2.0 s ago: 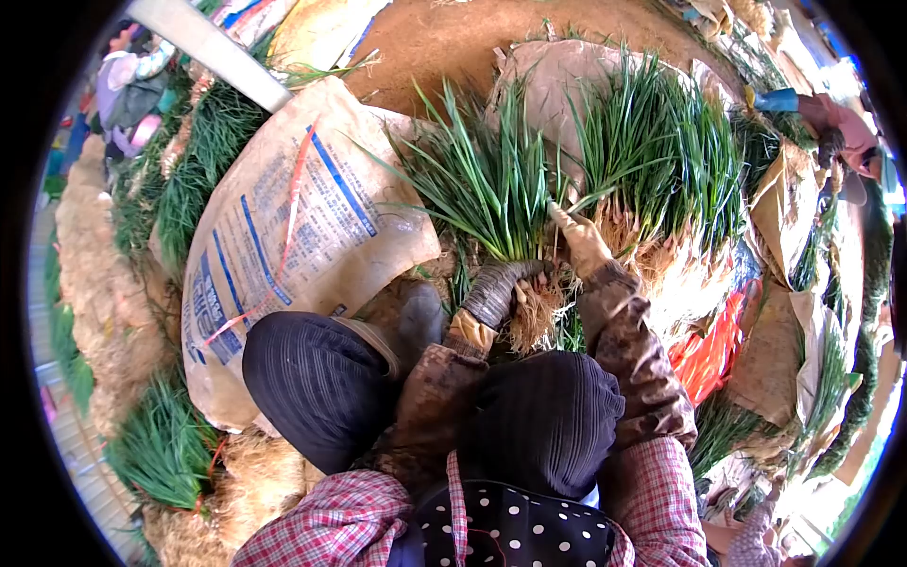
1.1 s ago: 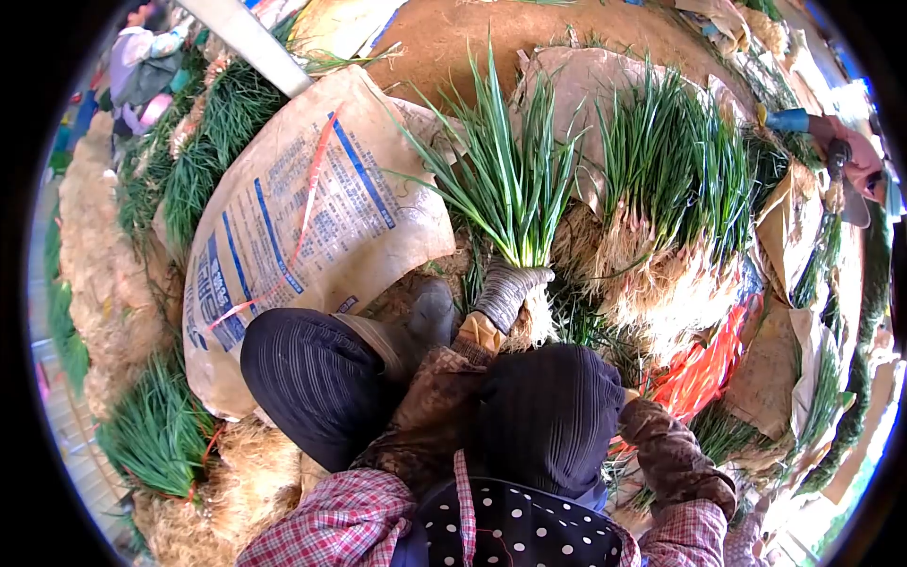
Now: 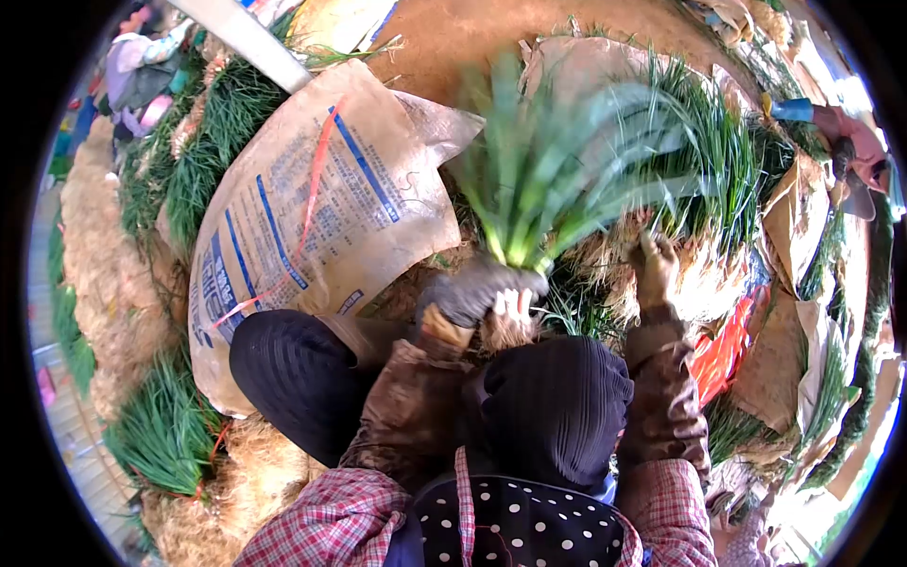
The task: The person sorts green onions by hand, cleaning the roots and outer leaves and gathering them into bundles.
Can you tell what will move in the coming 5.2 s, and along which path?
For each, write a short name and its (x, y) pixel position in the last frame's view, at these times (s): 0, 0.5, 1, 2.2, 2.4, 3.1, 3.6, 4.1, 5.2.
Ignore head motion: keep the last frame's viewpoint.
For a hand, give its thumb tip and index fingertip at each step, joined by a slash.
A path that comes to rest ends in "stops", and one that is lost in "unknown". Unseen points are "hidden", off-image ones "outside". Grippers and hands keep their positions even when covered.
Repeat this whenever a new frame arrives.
bunch of green onions: (522, 215) (472, 202) (509, 211) (559, 221) (551, 211) (566, 219) stops
left hand: (536, 282)/(542, 262) (512, 243)/(513, 233) (547, 255)/(543, 246) (584, 265)/(589, 267) (583, 257)/(588, 259) (596, 264)/(605, 264) (589, 260)/(591, 246) (586, 273)/(588, 261) (590, 261)/(595, 247)
right hand: (645, 239)/(638, 242) (561, 248)/(562, 236) (559, 276)/(553, 264) (628, 181)/(633, 186) (619, 206)/(620, 207) (642, 221)/(646, 220) (604, 347)/(605, 348) (606, 291)/(613, 281) (626, 244)/(632, 251)

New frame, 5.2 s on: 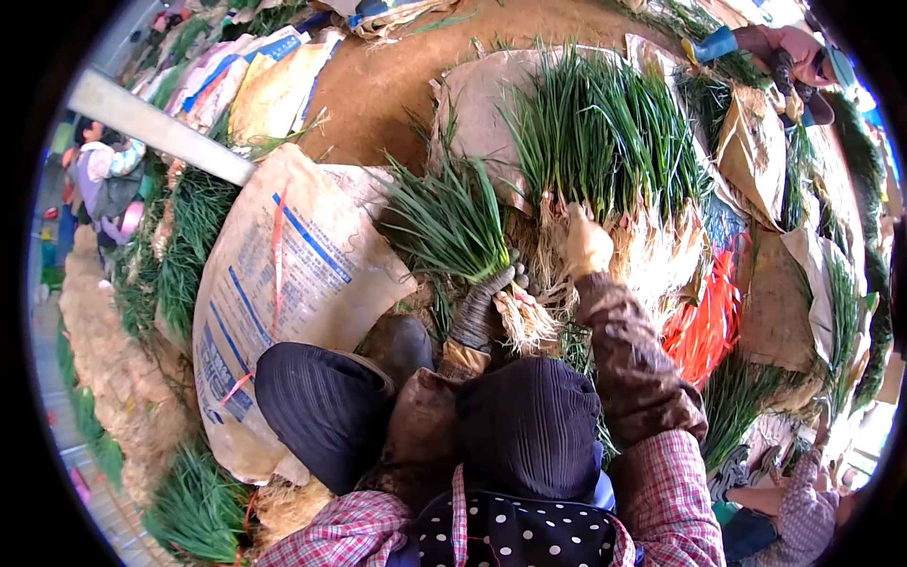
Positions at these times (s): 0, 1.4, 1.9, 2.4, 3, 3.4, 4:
bunch of green onions: (472, 244) (489, 237) (485, 237) (441, 232) (466, 242) (493, 245) (496, 242)
left hand: (508, 270)/(514, 255) (523, 284)/(530, 280) (523, 297)/(540, 286) (480, 274)/(485, 243) (494, 278)/(507, 278) (514, 285)/(521, 298) (519, 286)/(528, 277)
right hand: (563, 242)/(573, 246) (533, 247)/(532, 247) (541, 258)/(537, 252) (580, 422)/(581, 421) (545, 224)/(555, 220) (552, 299)/(547, 292) (537, 241)/(519, 243)

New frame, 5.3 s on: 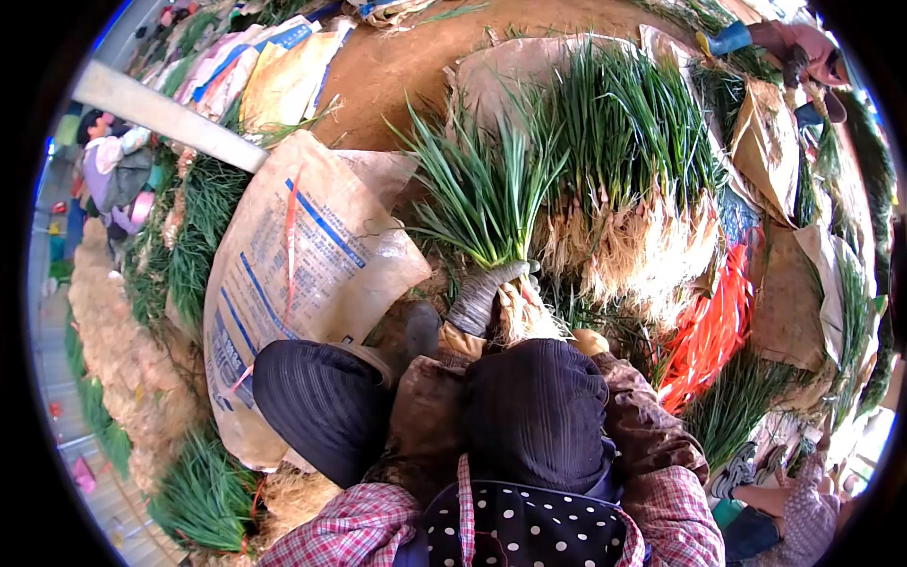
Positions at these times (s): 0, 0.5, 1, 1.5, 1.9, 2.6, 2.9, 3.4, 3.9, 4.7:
bunch of green onions: (496, 223) (472, 221) (487, 230) (501, 232) (496, 229) (499, 230) (476, 226) (476, 223) (494, 232) (490, 232)
left hand: (524, 268)/(530, 264) (511, 258)/(517, 249) (510, 265)/(515, 275) (524, 271)/(533, 277) (521, 270)/(523, 270) (522, 276)/(524, 278) (504, 266)/(514, 259) (504, 259)/(517, 254) (521, 277)/(516, 290) (518, 268)/(525, 255)
right hand: (564, 335)/(570, 331) (546, 246)/(555, 250) (532, 237)/(542, 232) (566, 250)/(563, 257) (551, 282)/(553, 273) (542, 266)/(545, 265) (536, 311)/(537, 303) (541, 267)/(545, 263) (530, 256)/(530, 254) (552, 254)/(559, 236)

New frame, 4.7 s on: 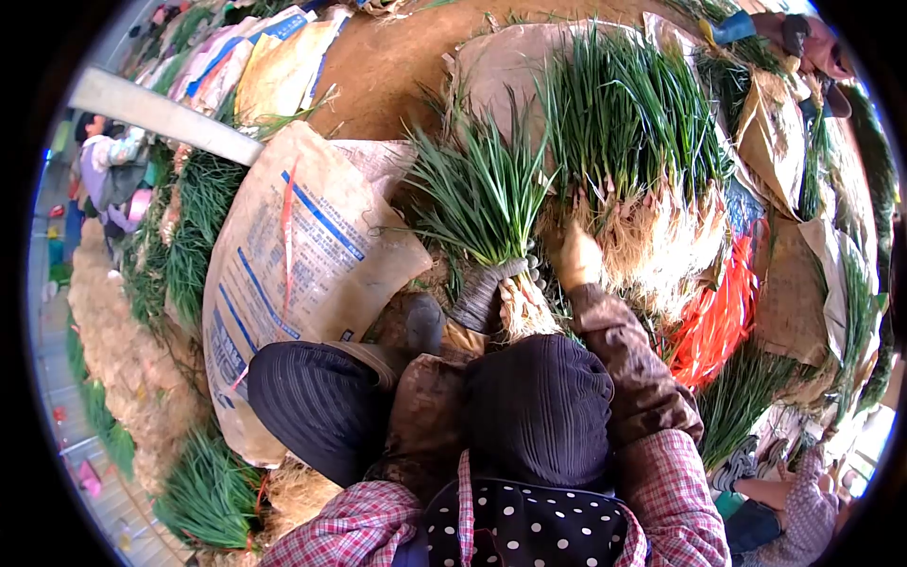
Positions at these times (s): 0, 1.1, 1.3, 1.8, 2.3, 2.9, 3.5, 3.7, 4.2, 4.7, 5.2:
bunch of green onions: (493, 224) (508, 224) (502, 224) (510, 220) (509, 222) (518, 222) (551, 219) (558, 232) (517, 226) (476, 222) (416, 284)
left hand: (523, 261)/(529, 247) (533, 263)/(543, 262) (525, 262)/(528, 272) (534, 263)/(538, 272) (529, 266)/(541, 270) (535, 270)/(545, 283) (560, 283)/(566, 290) (558, 283)/(570, 293) (541, 284)/(544, 284) (510, 298)/(532, 281) (448, 354)/(497, 320)
right hand: (556, 244)/(563, 226) (582, 210)/(595, 216) (570, 250)/(574, 255) (553, 242)/(561, 220) (563, 244)/(562, 241) (579, 243)/(574, 243) (578, 264)/(585, 268) (590, 263)/(591, 260) (580, 235)/(580, 232) (607, 238)/(604, 244) (515, 275)/(528, 243)

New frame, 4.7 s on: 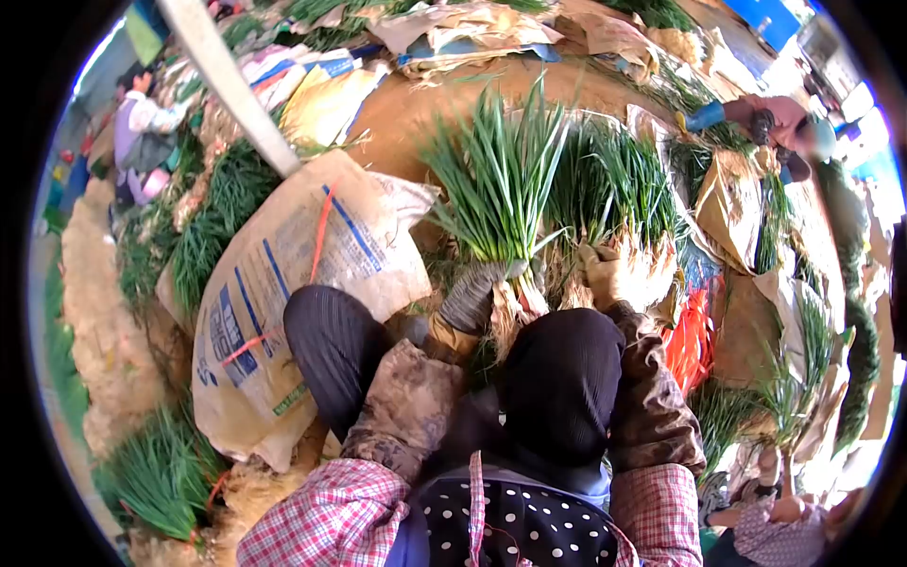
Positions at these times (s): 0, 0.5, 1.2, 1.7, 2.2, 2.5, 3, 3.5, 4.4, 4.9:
bunch of green onions: (500, 217) (460, 233) (648, 315) (682, 294) (630, 275) (617, 274) (588, 287) (584, 318) (310, 289) (235, 301)
left hand: (518, 266)/(530, 264) (491, 263)/(518, 254) (592, 305)/(599, 287) (615, 306)/(622, 303) (610, 322)/(612, 326) (575, 293)/(569, 296) (585, 309)/(602, 323) (577, 377)/(581, 370) (419, 297)/(430, 285) (286, 309)/(291, 308)
right hand: (580, 248)/(578, 257) (532, 225)/(535, 223) (600, 348)/(631, 310) (587, 371)/(656, 340) (632, 331)/(623, 316) (647, 345)/(632, 345) (578, 371)/(605, 337) (598, 315)/(604, 298) (494, 383)/(489, 397) (503, 358)/(494, 364)

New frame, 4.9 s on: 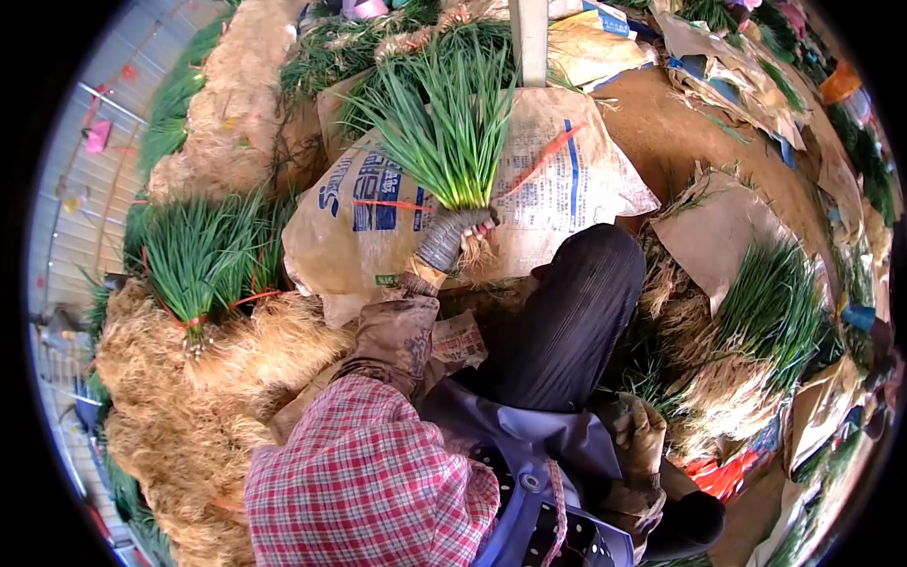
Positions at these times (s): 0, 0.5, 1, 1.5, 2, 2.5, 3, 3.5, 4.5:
bunch of green onions: (456, 167) (442, 135) (444, 128) (459, 166) (451, 162) (454, 168) (474, 152) (484, 166) (484, 166)
left hand: (488, 209)/(490, 211) (465, 170)/(467, 171) (457, 156)/(465, 161) (463, 194)/(470, 202) (452, 222)/(439, 191) (473, 220)/(464, 205) (528, 201)/(511, 177) (761, 386)/(765, 371) (716, 390)/(711, 382)
right hand: (639, 401)/(625, 399) (612, 379)/(599, 387) (602, 373)/(594, 393) (596, 373)/(589, 391) (595, 381)/(588, 398) (602, 391)/(590, 395) (741, 487)/(741, 460) (761, 383)/(767, 389) (719, 393)/(716, 395)

